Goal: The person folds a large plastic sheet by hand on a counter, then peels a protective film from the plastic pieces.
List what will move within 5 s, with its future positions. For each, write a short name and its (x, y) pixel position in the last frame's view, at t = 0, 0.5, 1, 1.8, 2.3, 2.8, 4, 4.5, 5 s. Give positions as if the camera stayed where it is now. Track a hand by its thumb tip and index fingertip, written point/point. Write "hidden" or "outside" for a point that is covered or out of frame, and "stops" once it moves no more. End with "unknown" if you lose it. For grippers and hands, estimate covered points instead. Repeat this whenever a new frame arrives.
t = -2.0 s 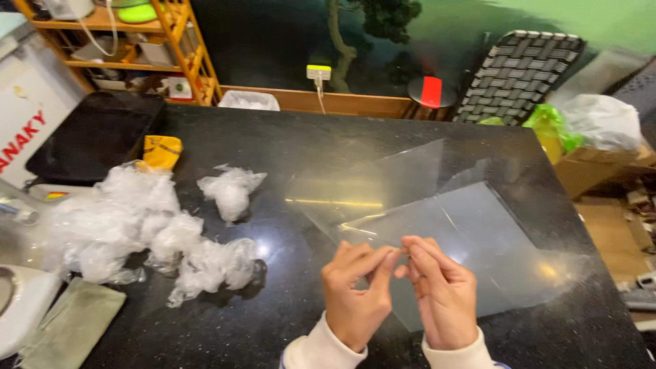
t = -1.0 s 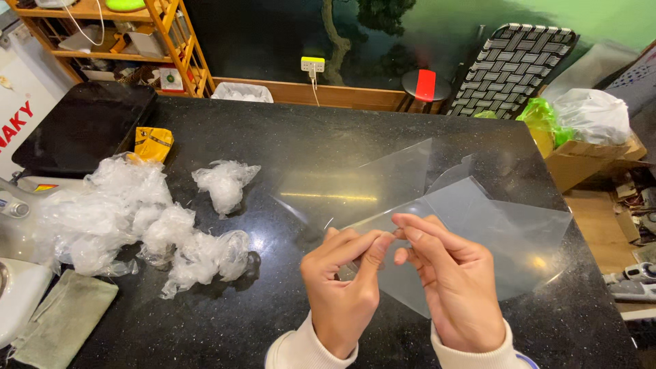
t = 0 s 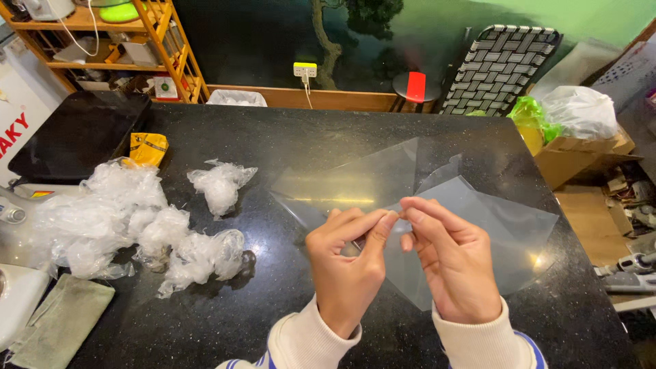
large clear plastic sheet: (412, 220) (416, 223) (414, 219) (414, 220) (420, 214) (459, 214) (455, 164) (503, 127) (443, 155)
thin protective film: hidden hidden hidden hidden hidden hidden (510, 189) (524, 183) (478, 153)
left hand: (393, 220)/(399, 230) (402, 217)/(405, 233) (391, 215)/(399, 229) (397, 209)/(400, 230) (384, 176)/(388, 201) (438, 157)/(409, 190) (487, 39)/(463, 78) outside outside/(534, 18)
right hand: (412, 220)/(404, 209) (420, 213)/(410, 208) (410, 222)/(401, 205) (423, 199)/(418, 204) (423, 259)/(404, 266) (443, 229)/(445, 232) (556, 243)/(529, 263) (472, 184)/(524, 106) (516, 72)/(498, 102)

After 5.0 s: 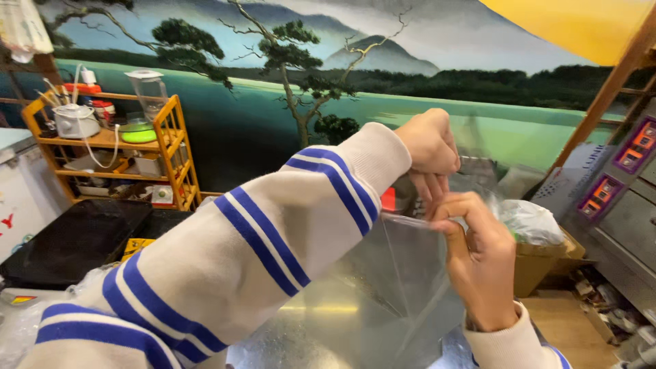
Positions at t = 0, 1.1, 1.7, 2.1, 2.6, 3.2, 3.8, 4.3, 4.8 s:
large clear plastic sheet: (410, 266) (384, 200) (379, 189) (359, 172) (369, 189) (384, 246) (388, 260) (387, 253) (419, 241)
thin protective film: (430, 266) (461, 226) (439, 205) (418, 202) (436, 199) (485, 247) (462, 264) (441, 254) (445, 284)
left hand: (447, 170)/(453, 180) (370, 144)/(374, 137) (366, 142)/(382, 137) (330, 134)/(344, 121) (297, 214)/(304, 204) (332, 299)/(348, 296) (415, 174)/(420, 180) (447, 213)/(450, 195) (415, 269)/(428, 218)
right hand: (443, 218)/(438, 233) (488, 223)/(496, 216) (460, 188)/(465, 183) (455, 126)/(447, 162) (462, 135)/(474, 120) (433, 169)/(423, 158) (434, 180)/(438, 196) (429, 172)/(430, 194) (445, 157)/(435, 188)

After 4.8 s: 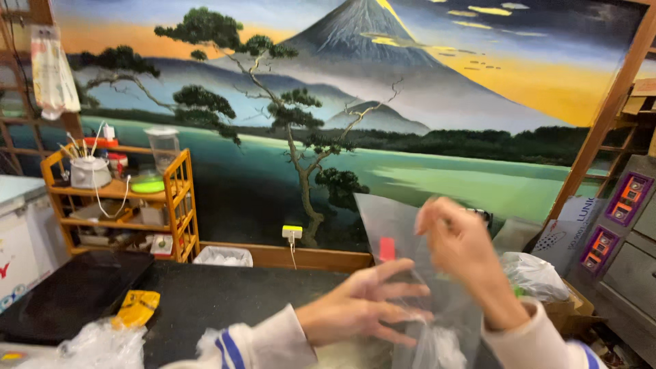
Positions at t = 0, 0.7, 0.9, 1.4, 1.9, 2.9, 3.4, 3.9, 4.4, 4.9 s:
large clear plastic sheet: (410, 287) (378, 283) (371, 281) (369, 276) (388, 280) (391, 258) (371, 276) (371, 274) (376, 248) (367, 256)
thin protective film: (436, 328) (415, 310) (412, 308) (402, 292) (402, 306) (456, 247) (438, 266) (421, 254) (457, 259) (465, 264)
left hand: (407, 314)/(418, 266) (402, 261)/(401, 220) (393, 252)/(391, 213) (388, 258)/(386, 218) (386, 297)/(397, 232) (335, 262)/(345, 242) (324, 279)/(328, 240) (365, 217)/(373, 229) (348, 223)/(362, 228) (306, 225)/(317, 233)
right hand: (427, 212)/(421, 238) (407, 274)/(413, 278) (425, 240)/(437, 253) (407, 231)/(398, 242) (406, 229)/(399, 238) (502, 198)/(480, 207) (393, 233)/(405, 231) (422, 215)/(421, 216) (449, 213)/(454, 218) (509, 214)/(491, 225)

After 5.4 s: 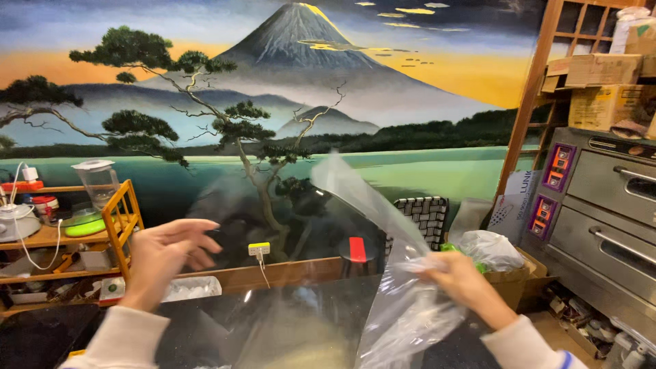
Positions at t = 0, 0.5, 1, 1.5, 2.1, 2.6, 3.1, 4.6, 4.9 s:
large clear plastic sheet: (297, 277) (314, 253) (304, 233) (313, 238) (319, 294) (385, 292) (362, 295) (330, 350) outside
thin protective film: (405, 277) (464, 300) (479, 270) (470, 262) (475, 203) (470, 177) (506, 186) hidden hidden
left hand: (198, 253)/(217, 233) (152, 250)/(157, 241) (125, 238)/(132, 239) (177, 286)/(183, 279) (282, 331)/(286, 318) (407, 284)/(335, 227) (354, 275)/(363, 277) outside outside
right hand: (421, 279)/(415, 273) (494, 260)/(495, 251) (503, 263)/(509, 262) (495, 237)/(501, 260) (509, 182)/(530, 194) (490, 181)/(480, 195) (520, 172)/(517, 172) unknown

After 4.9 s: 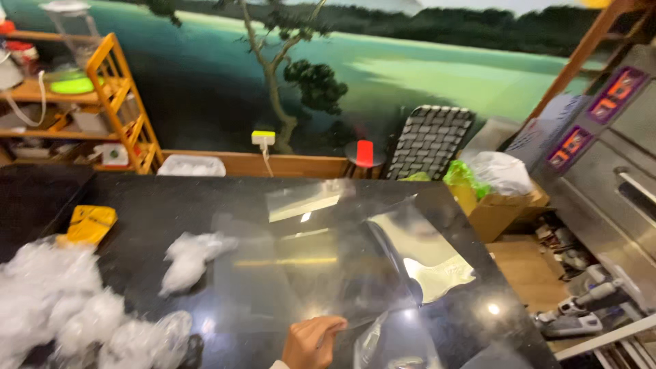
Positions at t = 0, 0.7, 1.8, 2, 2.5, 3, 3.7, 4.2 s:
large clear plastic sheet: (333, 261) (332, 272) (332, 272) (347, 277) (332, 274) (339, 225) (329, 106) (375, 111)
thin protective film: hidden (303, 367) (114, 352) hidden hidden hidden hidden hidden
crumpled wad of plastic film: (193, 258) (193, 258) (193, 258) (193, 258) (183, 250) (80, 239) hidden hidden
left hand: (336, 329)/(344, 326) outside/(306, 349) (121, 319)/(130, 361) (151, 300)/(149, 284) (194, 266)/(192, 259) (253, 130)/(255, 119) outside outside

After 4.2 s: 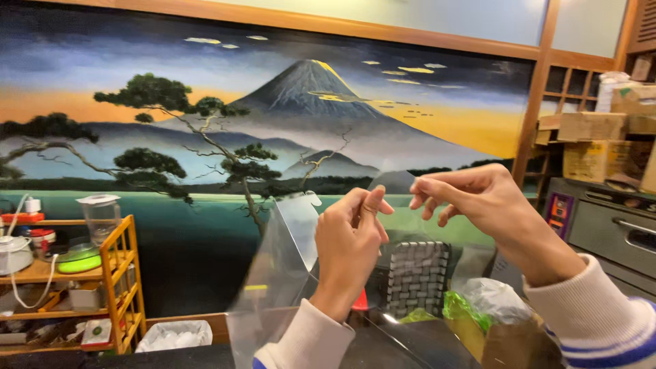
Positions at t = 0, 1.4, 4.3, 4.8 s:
large clear plastic sheet: (359, 282) (378, 283) hidden hidden
thin protective film: hidden hidden (387, 240) (373, 221)
left hand: (382, 192)/(390, 223) (396, 200)/(405, 190) (396, 272)/(378, 281) (358, 248)/(355, 244)
right hand: (420, 188)/(410, 203) (466, 191)/(462, 195) unknown

